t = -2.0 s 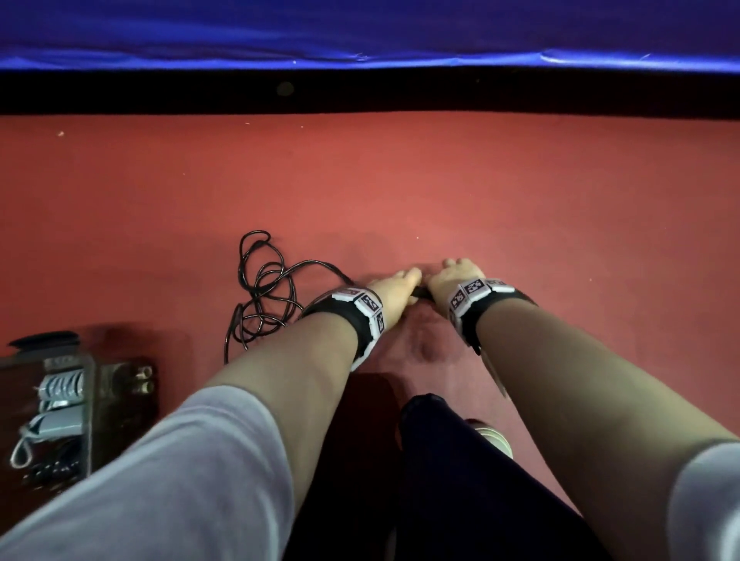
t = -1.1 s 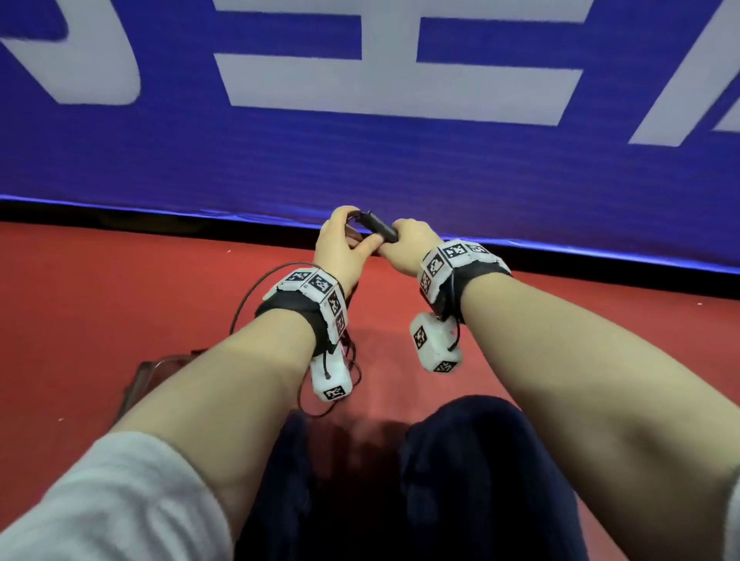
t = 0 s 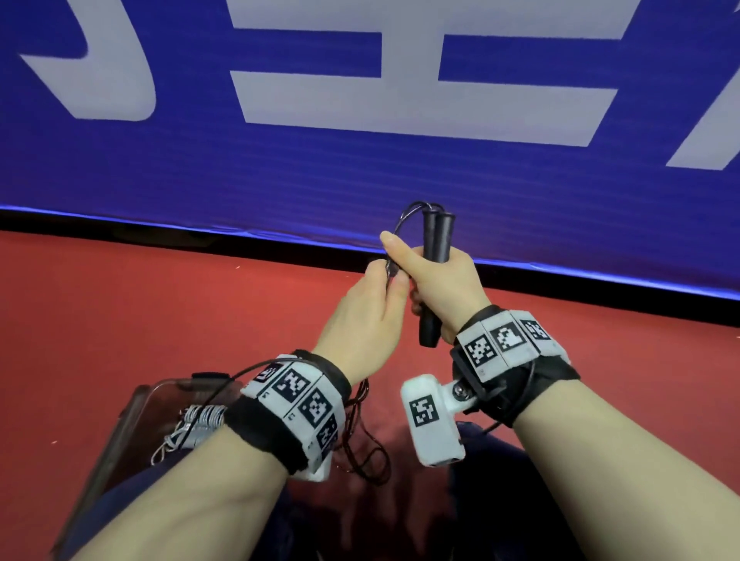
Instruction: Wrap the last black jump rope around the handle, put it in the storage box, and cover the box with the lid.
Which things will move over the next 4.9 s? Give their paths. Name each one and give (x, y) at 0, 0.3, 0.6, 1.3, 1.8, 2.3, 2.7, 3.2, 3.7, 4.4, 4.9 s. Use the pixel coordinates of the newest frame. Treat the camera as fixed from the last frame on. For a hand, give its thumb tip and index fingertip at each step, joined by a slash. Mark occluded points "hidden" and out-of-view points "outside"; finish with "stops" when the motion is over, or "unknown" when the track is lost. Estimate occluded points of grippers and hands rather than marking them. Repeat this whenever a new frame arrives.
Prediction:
black jump rope: (435, 260) (437, 255) (444, 259) (408, 283) (394, 327) (394, 317) (389, 300) (410, 268) (413, 260) (402, 351) (394, 336)
left hand: (404, 269)/(406, 275) (434, 313)/(419, 303) (431, 330)/(419, 289) (380, 307)/(375, 287) (377, 323)/(382, 304) (371, 309)/(388, 289) (377, 308)/(383, 274) (374, 245)/(392, 249) (384, 242)/(396, 281) (379, 322)/(406, 326) (371, 300)/(396, 284)
right hand: (381, 233)/(401, 262) (395, 260)/(414, 265) (412, 246)/(418, 258) (423, 233)/(426, 243) (387, 339)/(388, 305) (382, 330)/(396, 321) (389, 317)/(402, 313) (390, 294)/(414, 290) (401, 288)/(417, 287) (413, 359)/(417, 356) (395, 350)/(404, 343)

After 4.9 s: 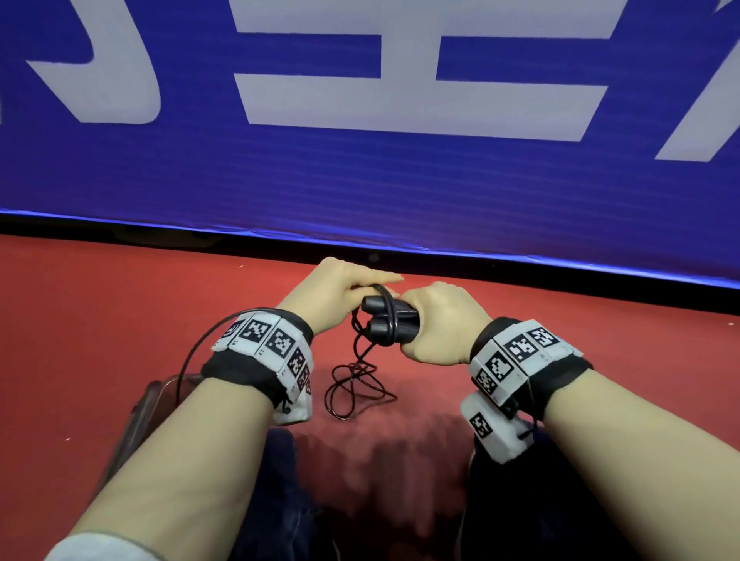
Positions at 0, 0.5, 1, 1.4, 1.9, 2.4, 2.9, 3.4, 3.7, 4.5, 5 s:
black jump rope: (402, 322) (408, 284) (453, 264) (410, 329) (387, 356) (411, 279) (427, 260) (432, 287) (414, 331) (398, 322) (423, 262)
left hand: (379, 289)/(403, 273) (376, 274)/(396, 278) (416, 310)/(413, 316) (390, 297)/(413, 295) (367, 297)/(392, 299) (394, 285)/(397, 274) (401, 250)/(411, 277) (402, 323)/(401, 325) (393, 326)/(406, 333) (383, 297)/(415, 278) (417, 298)/(409, 286)
right hand: (403, 335)/(412, 328) (409, 303)/(420, 297) (463, 289)/(464, 287) (422, 337)/(427, 332) (399, 358)/(401, 352) (403, 318)/(423, 300) (413, 299)/(422, 289) (442, 307)/(446, 305) (422, 340)/(432, 341) (406, 328)/(412, 326) (424, 276)/(439, 282)

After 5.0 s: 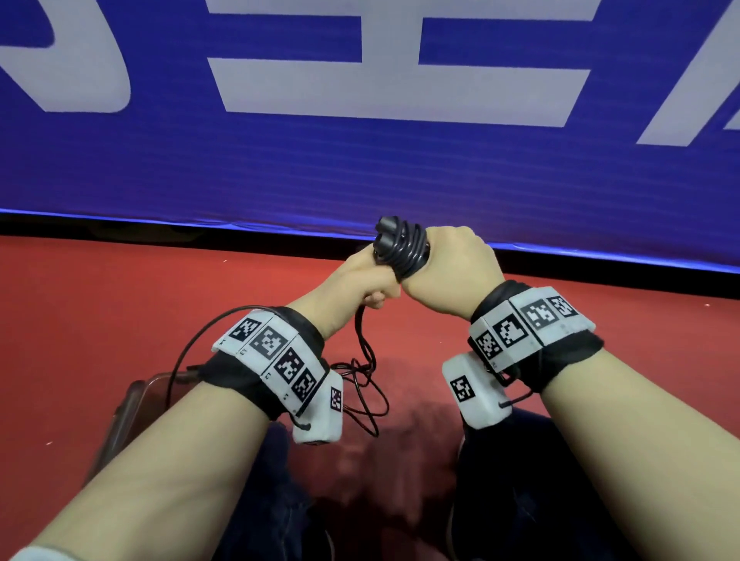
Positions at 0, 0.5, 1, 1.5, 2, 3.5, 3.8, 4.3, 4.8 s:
black jump rope: (408, 251) (384, 260) (383, 256) (386, 256) (420, 234) (379, 268) (380, 258) (414, 272) (388, 327)
left hand: (403, 288)/(395, 276) (392, 231)/(376, 250) (380, 215)/(366, 236) (387, 221)/(378, 235) (416, 284)/(398, 292) (352, 278)/(364, 281) (373, 287)/(377, 290) (395, 312)/(385, 319) (377, 298)/(395, 302)
right hand: (410, 265)/(425, 270) (371, 282)/(384, 279) (380, 280)/(396, 276) (364, 274)/(382, 273) (421, 261)/(430, 260) (388, 303)/(395, 294) (388, 291)/(399, 284) (433, 292)/(430, 289) (413, 330)/(413, 330)

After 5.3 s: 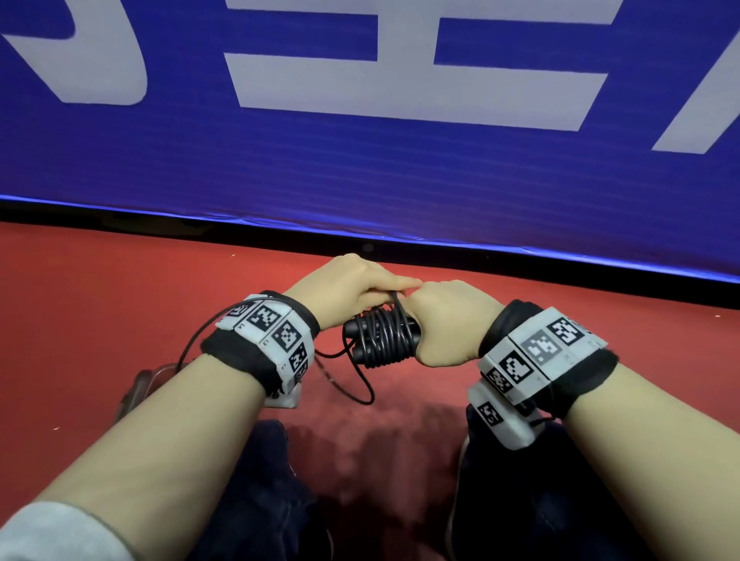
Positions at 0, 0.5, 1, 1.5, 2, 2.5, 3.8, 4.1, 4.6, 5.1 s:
black jump rope: (394, 335) (395, 271) (434, 249) (418, 320) (387, 322) (375, 326) (403, 232) (394, 227) (400, 232) (434, 234)
left hand: (391, 291)/(420, 276) (374, 283)/(384, 291) (431, 290)/(429, 304) (402, 309)/(402, 313) (384, 279)/(406, 266) (371, 305)/(379, 319) (424, 231)/(423, 260) (413, 222)/(408, 259) (417, 230)/(400, 288) (415, 291)/(398, 317)
right hand: (413, 332)/(417, 329) (411, 285)/(424, 288) (450, 269)/(457, 258) (428, 325)/(433, 315) (402, 322)/(402, 306) (383, 321)/(374, 278) (398, 277)/(418, 279) (402, 281)/(424, 273) (419, 272)/(430, 275) (450, 267)/(452, 268)

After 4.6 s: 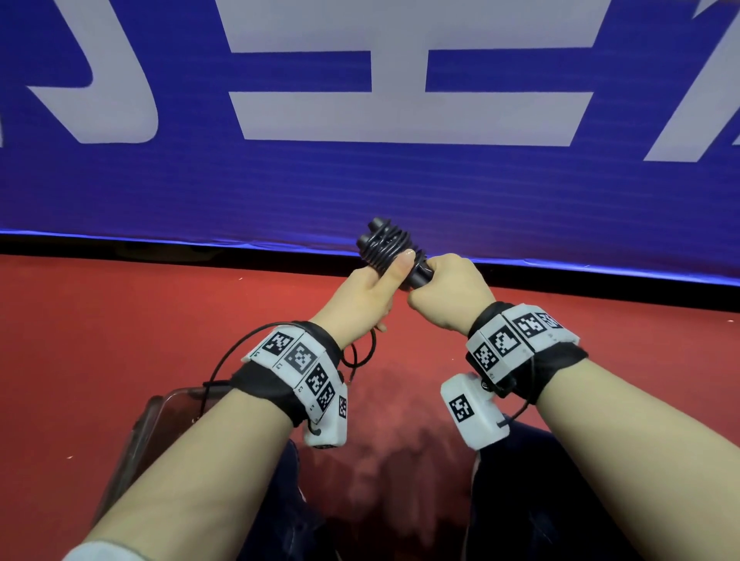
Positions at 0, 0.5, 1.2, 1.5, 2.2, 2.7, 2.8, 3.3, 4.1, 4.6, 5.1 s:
black jump rope: (397, 253) (431, 254) (400, 343) (384, 348) (416, 243) (460, 223) (450, 231) (411, 249) (401, 306) (421, 323) (393, 262)
left hand: (412, 251)/(398, 308) (415, 309)/(399, 335) (412, 320)/(395, 329) (405, 319)/(398, 319) (399, 276)/(405, 292) (414, 340)/(407, 361) (375, 350)/(389, 344) (418, 304)/(429, 298) (401, 329)/(426, 321) (418, 325)/(407, 324) (385, 250)/(385, 282)
right hand: (418, 291)/(428, 293) (448, 284)/(450, 286) (418, 346)/(423, 346) (408, 346)/(417, 351) (419, 267)/(439, 252) (457, 270)/(460, 261) (454, 272)/(459, 270) (426, 297)/(421, 298) (438, 338)/(433, 339) (422, 325)/(429, 310) (394, 306)/(394, 277)

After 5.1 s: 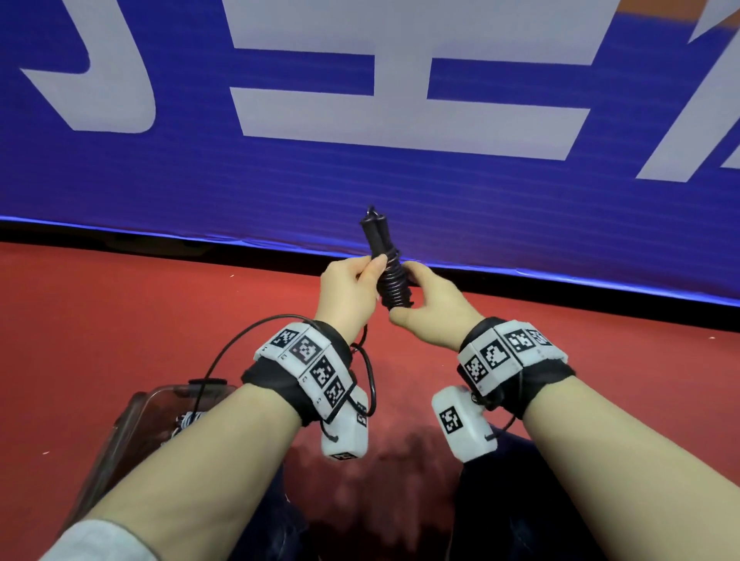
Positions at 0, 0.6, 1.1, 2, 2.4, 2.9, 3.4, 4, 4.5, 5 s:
black jump rope: (390, 266) (398, 267) (413, 274) (393, 382) (408, 317) (417, 302) (414, 337) (392, 362) (410, 284) (411, 283)
left hand: (382, 253)/(381, 286) (393, 265)/(386, 302) (378, 296)/(384, 284) (381, 341)/(378, 335) (398, 321)/(379, 320) (391, 315)/(386, 325) (389, 350)/(382, 353) (377, 349)/(379, 349) (403, 285)/(402, 272) (401, 234)/(417, 263)
right hand: (388, 310)/(389, 281) (392, 293)/(398, 250) (405, 307)/(400, 276) (384, 397)/(400, 379) (391, 329)/(408, 318) (393, 305)/(395, 294) (380, 316)/(387, 332) (381, 377)/(401, 366) (388, 286)/(397, 281) (408, 232)/(371, 267)

